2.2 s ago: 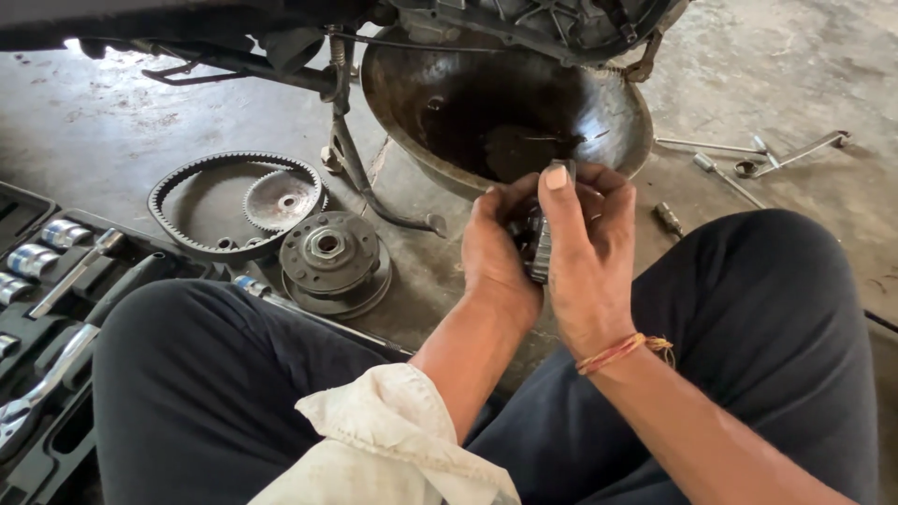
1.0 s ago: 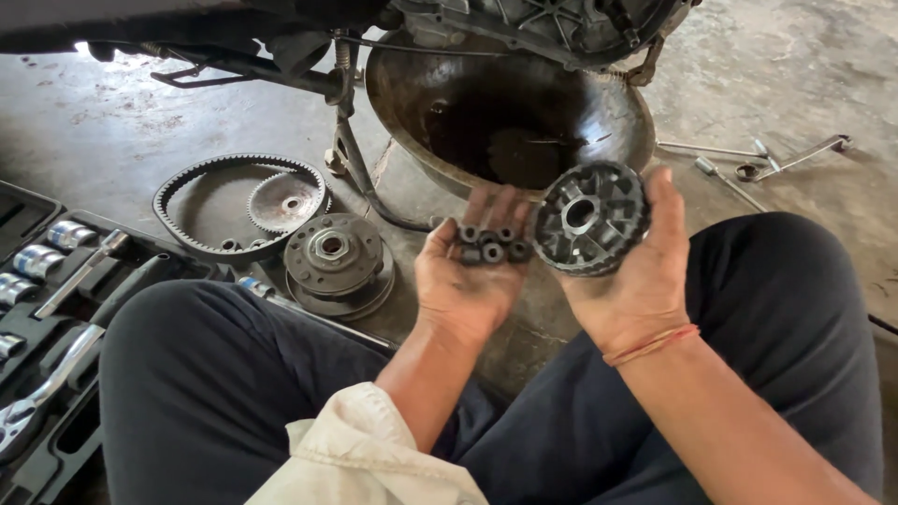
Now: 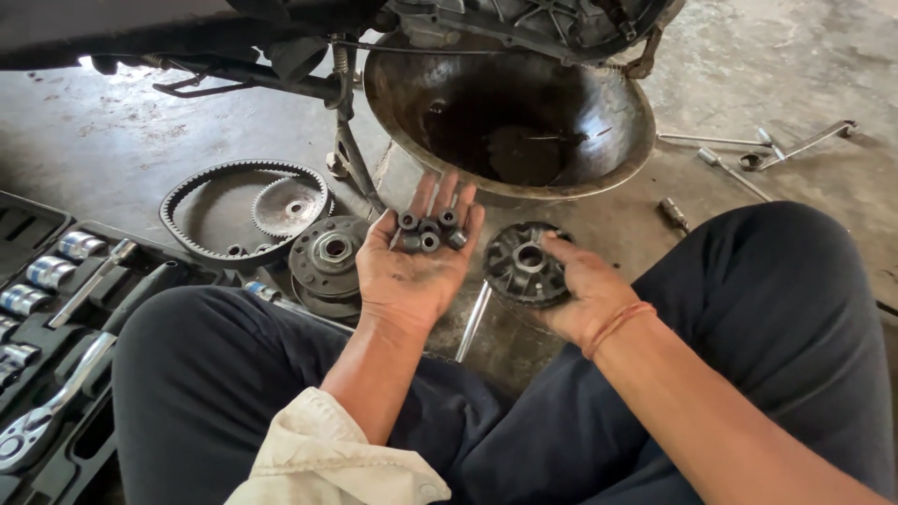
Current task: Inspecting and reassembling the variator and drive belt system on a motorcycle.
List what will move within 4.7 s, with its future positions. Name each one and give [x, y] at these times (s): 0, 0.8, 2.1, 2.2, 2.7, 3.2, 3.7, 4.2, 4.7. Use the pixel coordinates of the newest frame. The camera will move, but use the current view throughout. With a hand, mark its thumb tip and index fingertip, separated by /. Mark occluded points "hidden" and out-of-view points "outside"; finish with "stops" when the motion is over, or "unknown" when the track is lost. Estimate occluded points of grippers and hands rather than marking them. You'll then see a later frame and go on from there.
round ribbed variator pulley: [529, 262] [566, 187] [602, 177] [603, 180] [574, 208] [573, 209] [570, 210] [537, 231] [516, 248]
bunch of black roller weights: [428, 233] [447, 200] [470, 207] [469, 213] [455, 221] [454, 223] [458, 238] [464, 271] [455, 284]
left hand: [394, 215]/[431, 173] [410, 174]/[457, 133] [411, 174]/[483, 139] [408, 178]/[481, 144] [394, 187]/[469, 154] [425, 188]/[465, 157] [441, 198]/[469, 176] [469, 219]/[471, 226] [470, 236]/[472, 244]
right hand: [547, 233]/[532, 239] [625, 164]/[594, 159] [672, 173]/[621, 152] [675, 178]/[623, 154] [646, 189]/[594, 177] [644, 189]/[588, 183] [640, 188]/[588, 181] [599, 200]/[564, 201] [555, 214]/[545, 229]

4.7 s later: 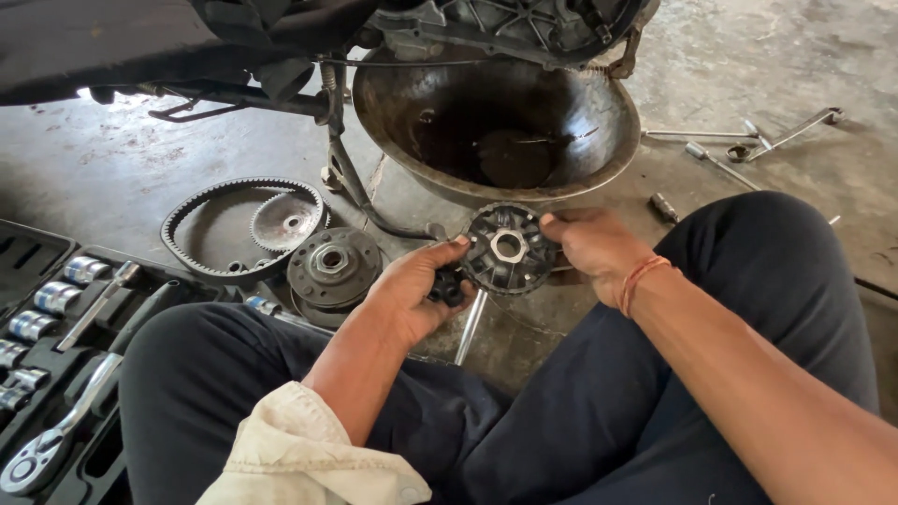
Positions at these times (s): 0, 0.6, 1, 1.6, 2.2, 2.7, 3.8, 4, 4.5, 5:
round ribbed variator pulley: [507, 248] [519, 252] [512, 252] [450, 268] [457, 305] hidden hidden hidden hidden hidden
bunch of black roller weights: [448, 286] hidden hidden hidden [406, 288] [475, 249] [458, 299] [458, 297] [458, 297] [470, 311]
left hand: [461, 239]/[463, 247] [470, 298]/[462, 304] [486, 339]/[462, 316] [413, 283]/[418, 294] [362, 260]/[414, 225] [412, 198]/[494, 164] [362, 254]/[433, 224] [357, 256]/[425, 219] [399, 261]/[425, 227] [431, 271]/[444, 272]
right hand: [542, 214]/[535, 228] [551, 225]/[543, 235] [543, 224]/[536, 235] [478, 241]/[480, 251] [447, 260]/[462, 265] [467, 226]/[445, 234] [520, 281]/[474, 269] [516, 281]/[475, 265] [504, 287]/[479, 279] [508, 295]/[493, 293]

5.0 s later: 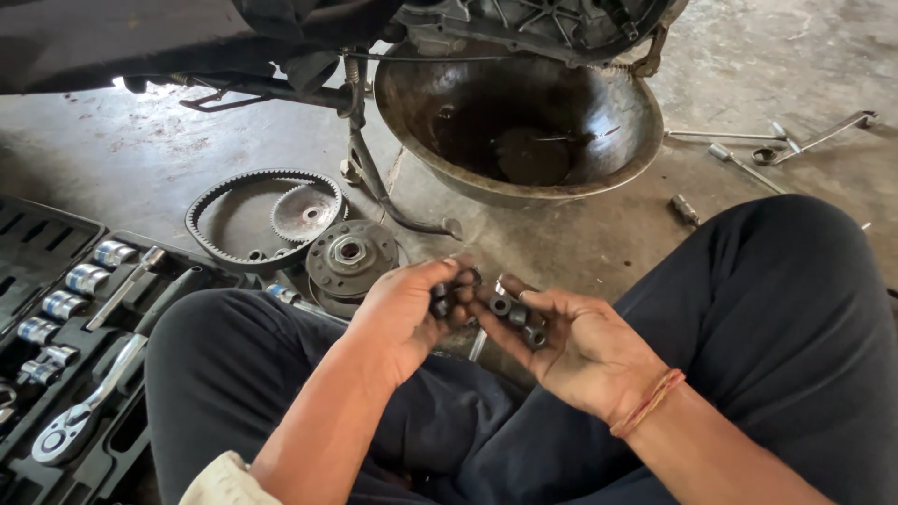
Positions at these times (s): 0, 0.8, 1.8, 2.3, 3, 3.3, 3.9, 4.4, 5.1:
bunch of black roller weights: [487, 304] [499, 288] [489, 282] [496, 295] [533, 301] [558, 286] [661, 261] outside outside
left hand: [449, 264]/[462, 265] [445, 246]/[480, 247] [417, 228]/[478, 224] [410, 229]/[484, 242] [442, 215]/[501, 234] [466, 213]/[509, 226] [651, 256]/[639, 215] outside outside
right hand: [526, 289]/[511, 288] [564, 278]/[521, 267] [545, 281]/[513, 272] [530, 281]/[514, 270] [536, 275]/[531, 263] [575, 264]/[554, 242] [697, 228]/[666, 193] outside outside

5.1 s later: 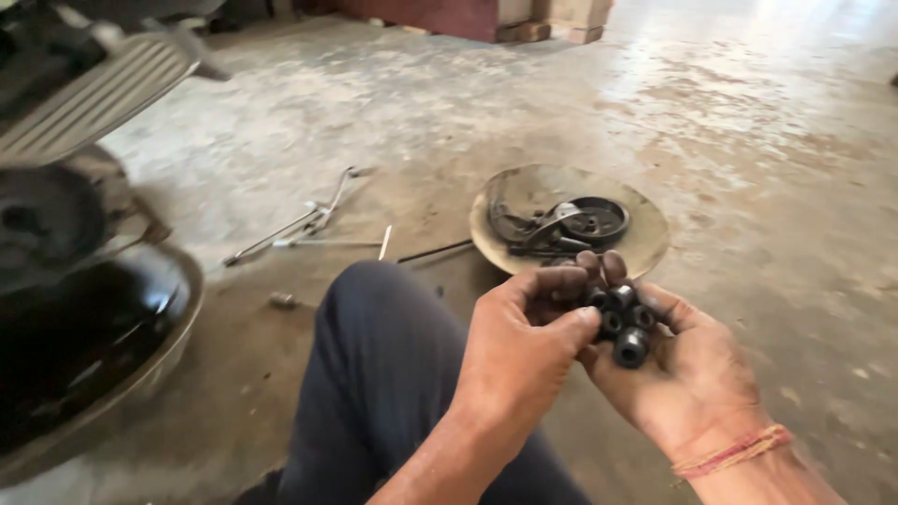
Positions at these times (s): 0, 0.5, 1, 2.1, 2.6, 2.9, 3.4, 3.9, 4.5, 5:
bunch of black roller weights: [619, 320] [642, 310] [655, 298] [632, 323] [597, 351] [577, 361] [566, 361] [569, 378] hidden hidden
shallow beige parts pan: [568, 224] [568, 224] [573, 209] [557, 321] [554, 300] stops
left hand: [594, 316]/[589, 280] [590, 281]/[599, 274] [537, 241]/[530, 255] [426, 305]/[426, 277] [513, 300]/[511, 295] [539, 329]/[541, 317] [559, 343]/[541, 322] [556, 349]/[539, 326] [542, 309]/[543, 311] [540, 303]/[542, 304]
right hand: [642, 290]/[622, 263] [667, 288]/[645, 261] [684, 274]/[653, 253] [659, 298]/[625, 276] [617, 314]/[582, 299] [594, 322]/[561, 309] [582, 327]/[552, 308] [577, 339]/[555, 331] [494, 298]/[484, 294] [473, 326]/[464, 304]

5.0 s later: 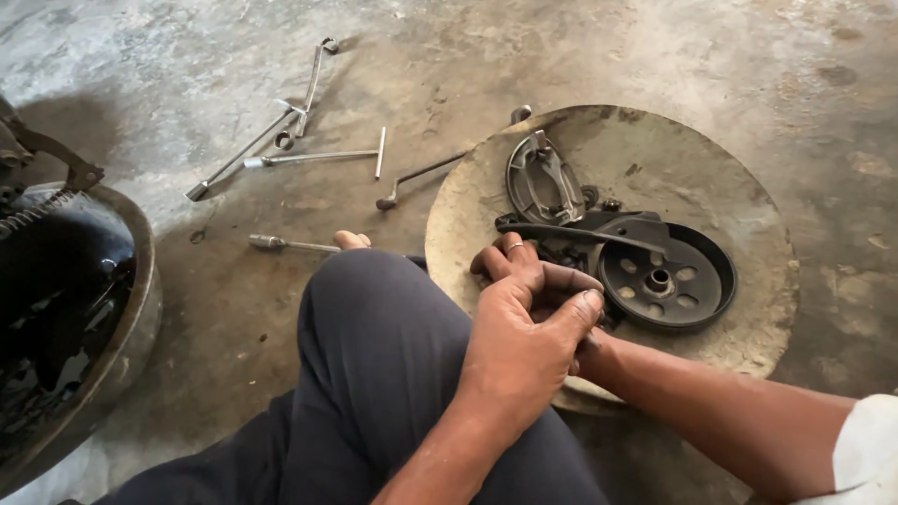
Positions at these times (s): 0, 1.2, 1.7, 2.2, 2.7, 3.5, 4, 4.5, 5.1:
pair of curved brake shoes: [544, 180] [544, 180] [533, 176] [558, 172] [559, 174] [570, 186] stops
left hand: [595, 297]/[596, 296] [485, 212]/[478, 216] [486, 210]/[478, 215] [488, 209]/[480, 212] [483, 204]/[475, 210] [361, 253]/[379, 236] [256, 393]/[271, 383] [231, 452]/[224, 443] outside
right hand: [492, 303]/[478, 269] [619, 217]/[622, 205] [542, 186]/[577, 166] [571, 165]/[599, 150] [562, 161]/[583, 123] [575, 421]/[570, 373] [550, 435]/[546, 401] outside/[365, 503] outside

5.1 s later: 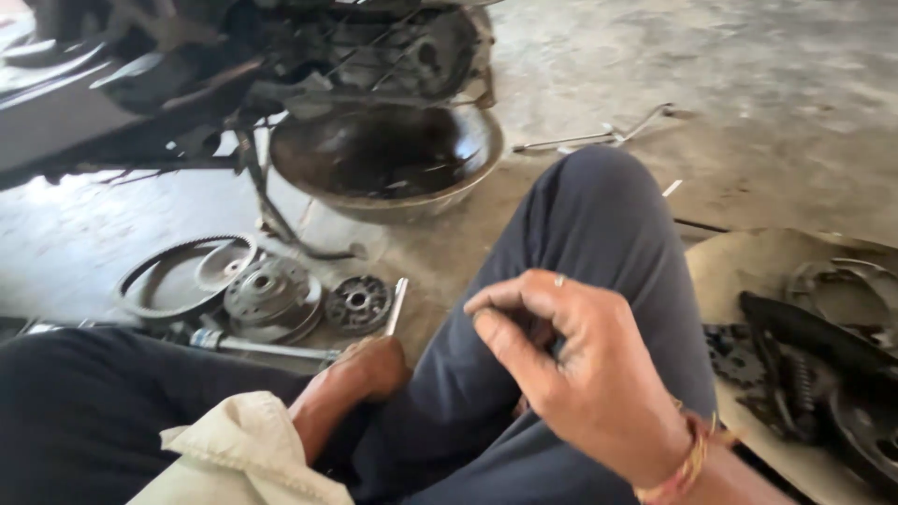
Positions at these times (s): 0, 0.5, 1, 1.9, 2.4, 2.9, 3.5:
small slim metal tool: hidden [421, 157] [421, 157] [420, 146] [403, 133] [435, 150] [367, 137]
left hand: [417, 357]/[398, 352] [379, 350]/[376, 349] [393, 338]/[388, 341] [392, 341]/[385, 340] [379, 338]/[378, 335] stops
right hand: [484, 319]/[479, 310] [464, 145]/[473, 139] [444, 152]/[450, 141] [443, 148]/[431, 130] [446, 152]/[443, 137] [465, 159]/[471, 146] [397, 151]/[407, 161]

